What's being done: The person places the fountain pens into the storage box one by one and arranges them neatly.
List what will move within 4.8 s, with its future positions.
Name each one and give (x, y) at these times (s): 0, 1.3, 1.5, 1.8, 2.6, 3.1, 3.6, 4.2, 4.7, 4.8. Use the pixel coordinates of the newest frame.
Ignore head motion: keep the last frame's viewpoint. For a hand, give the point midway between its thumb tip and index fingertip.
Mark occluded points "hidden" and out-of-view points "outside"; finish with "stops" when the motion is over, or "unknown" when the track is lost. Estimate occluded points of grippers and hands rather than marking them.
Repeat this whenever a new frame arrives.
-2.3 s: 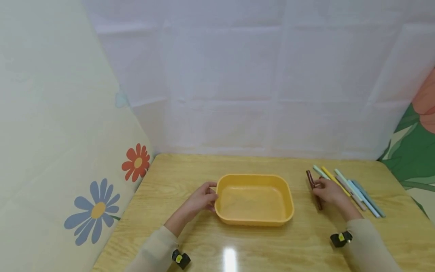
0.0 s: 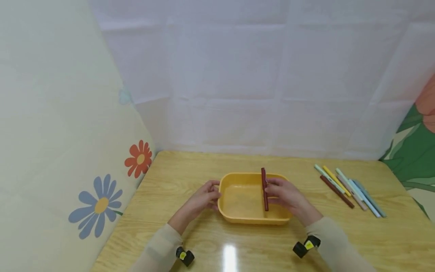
dark red fountain pen: (265, 190) (243, 196) (242, 196) (239, 197) (233, 199) stops
right hand: (250, 183) (229, 192) (226, 193) (224, 193) (219, 197) (217, 198) (219, 198) (225, 198) (240, 191) (243, 189)

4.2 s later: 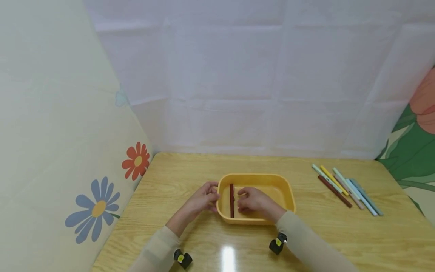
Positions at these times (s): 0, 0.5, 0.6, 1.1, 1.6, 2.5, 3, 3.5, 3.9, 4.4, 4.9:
dark red fountain pen: (335, 191) (335, 191) (335, 191) (335, 191) (335, 191) (335, 191) (335, 191) (335, 191) (333, 191) (329, 193) (324, 194)
right hand: (223, 199) (238, 192) (241, 190) (261, 181) (281, 176) (302, 180) (307, 182) (308, 183) (306, 183) (308, 184) (302, 185)

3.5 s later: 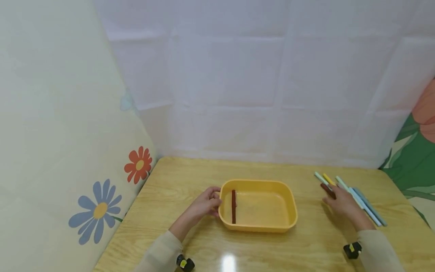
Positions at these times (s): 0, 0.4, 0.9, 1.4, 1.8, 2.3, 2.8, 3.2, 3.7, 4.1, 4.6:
dark red fountain pen: (336, 198) (336, 199) (331, 200) (327, 202) (321, 197) (314, 195) (308, 194) (301, 195) (292, 195) (285, 196) (280, 197)
right hand: (310, 190) (309, 190) (311, 191) (304, 192) (300, 186) (294, 184) (289, 183) (283, 183) (274, 184) (267, 185) (262, 186)

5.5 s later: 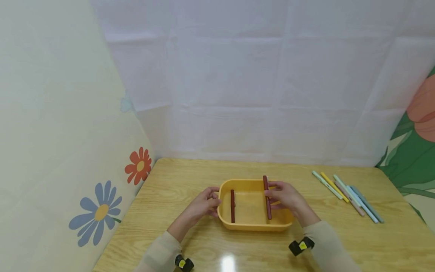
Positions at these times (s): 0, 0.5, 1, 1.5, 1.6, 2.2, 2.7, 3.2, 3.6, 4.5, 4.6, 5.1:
dark red fountain pen: (267, 198) (262, 201) (254, 203) (248, 204) (247, 203) (242, 204) (240, 205) stops
right hand: (250, 188) (245, 191) (238, 194) (232, 196) (231, 197) (225, 198) (224, 200) (222, 200) (221, 201) (224, 201) (225, 201) (234, 198)

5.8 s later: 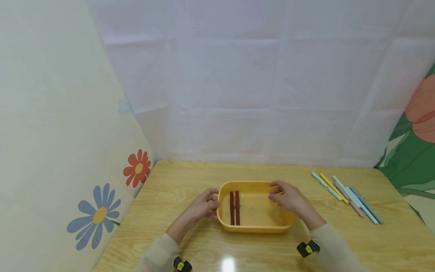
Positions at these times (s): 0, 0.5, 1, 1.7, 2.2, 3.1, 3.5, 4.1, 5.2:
pale green fountain pen: (327, 187) (327, 187) (327, 187) (327, 187) (327, 187) (325, 188) (321, 188) (315, 183) (292, 190)
right hand: (254, 190) (269, 183) (285, 180) (295, 178) (302, 178) (306, 182) (305, 181) (297, 176) (277, 184)

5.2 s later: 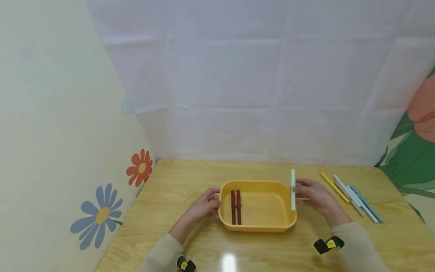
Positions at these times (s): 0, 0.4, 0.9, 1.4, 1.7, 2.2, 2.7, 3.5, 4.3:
pale green fountain pen: (293, 190) (285, 193) (275, 197) (270, 198) (269, 200) (263, 201) (259, 202) (253, 205) (249, 206)
right hand: (278, 183) (270, 186) (261, 189) (255, 190) (253, 191) (248, 193) (244, 195) (238, 199) (233, 201)

